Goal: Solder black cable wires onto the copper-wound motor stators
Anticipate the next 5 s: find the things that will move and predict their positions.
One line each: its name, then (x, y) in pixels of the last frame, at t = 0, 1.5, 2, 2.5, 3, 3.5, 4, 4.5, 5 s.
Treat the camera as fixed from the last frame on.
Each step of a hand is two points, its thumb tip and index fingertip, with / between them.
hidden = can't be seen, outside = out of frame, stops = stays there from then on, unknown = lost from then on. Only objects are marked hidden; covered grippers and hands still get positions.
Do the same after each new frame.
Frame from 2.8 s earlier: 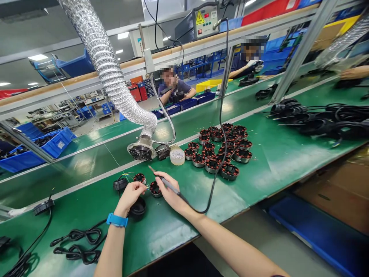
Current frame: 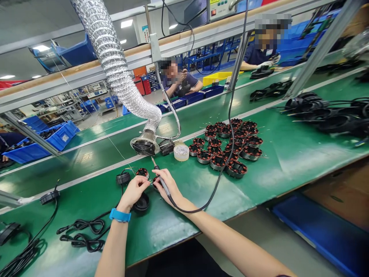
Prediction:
soldering iron: (164, 185) (181, 184) (179, 185) (178, 183) (164, 185) stops
black motor housing with cable: (141, 203) (142, 202) (142, 202) (143, 202) (142, 203) (135, 208) (139, 208) stops
left hand: (150, 182)/(148, 186) (151, 181)/(150, 186) (151, 180)/(151, 186) (151, 180)/(150, 186) (151, 180)/(150, 186) (147, 190)/(143, 193) (152, 183)/(148, 189) (152, 182)/(148, 187) (149, 184)/(146, 189)
right hand: (157, 183)/(153, 172) (169, 178)/(163, 183) (167, 179)/(161, 183) (167, 176)/(161, 177) (156, 188)/(154, 171) (156, 190)/(154, 174) stops

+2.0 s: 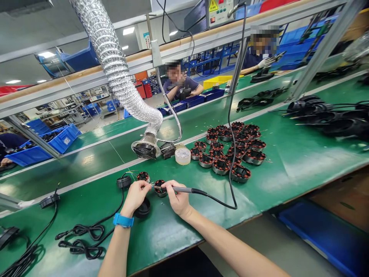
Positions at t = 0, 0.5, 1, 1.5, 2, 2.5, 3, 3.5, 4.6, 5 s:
soldering iron: (181, 189) (180, 188) (165, 189) stops
black motor housing with cable: (142, 207) (143, 207) (142, 207) (136, 213) (140, 213) (141, 210) stops
left hand: (152, 184)/(151, 190) (152, 184)/(151, 190) (152, 184)/(150, 190) (148, 195)/(144, 197) (153, 187)/(149, 194) (152, 186)/(149, 191) (149, 188)/(146, 193) (150, 189)/(144, 195) (154, 183)/(150, 192) (155, 185)/(149, 190)
right hand: (168, 183)/(162, 188) (168, 180)/(162, 181) (157, 192)/(155, 175) (157, 194)/(155, 177) stops

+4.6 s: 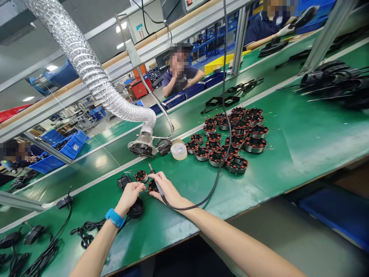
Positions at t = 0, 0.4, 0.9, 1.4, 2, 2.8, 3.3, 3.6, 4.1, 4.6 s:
left hand: (147, 182)/(146, 190) (148, 184)/(145, 188) (147, 189)/(140, 195) (149, 191)/(141, 196) (149, 188)/(145, 196) (149, 187)/(145, 198) (147, 192)/(140, 195) stops

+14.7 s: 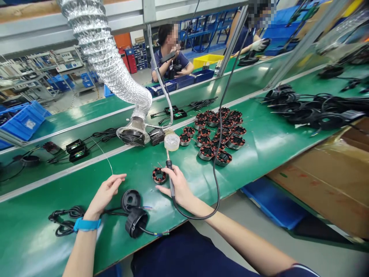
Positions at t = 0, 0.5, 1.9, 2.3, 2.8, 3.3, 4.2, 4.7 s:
soldering iron: (171, 180) (155, 176) (146, 169) (146, 171) (148, 170) (143, 167) (146, 166) (143, 168)
copper-wound stator: (160, 175) (148, 177) (139, 171) (140, 170) (141, 169) (137, 169) hidden hidden
black motor housing with cable: (131, 201) (131, 201) (131, 201) (131, 201) (133, 205) (126, 184) (129, 186) (128, 187)
left hand: (124, 180)/(128, 177) (138, 171)/(136, 175) (134, 172)/(134, 178) (135, 174)/(134, 178) (146, 205)/(147, 203) (126, 169)/(129, 170) (135, 170)/(135, 169) (132, 171)/(134, 171)
right hand: (158, 184)/(160, 171) (146, 187)/(146, 172) (137, 178)/(137, 167) (137, 178)/(138, 167) (139, 176)/(138, 165) (135, 170)/(132, 162) (136, 166)/(138, 162) (132, 171)/(134, 164)

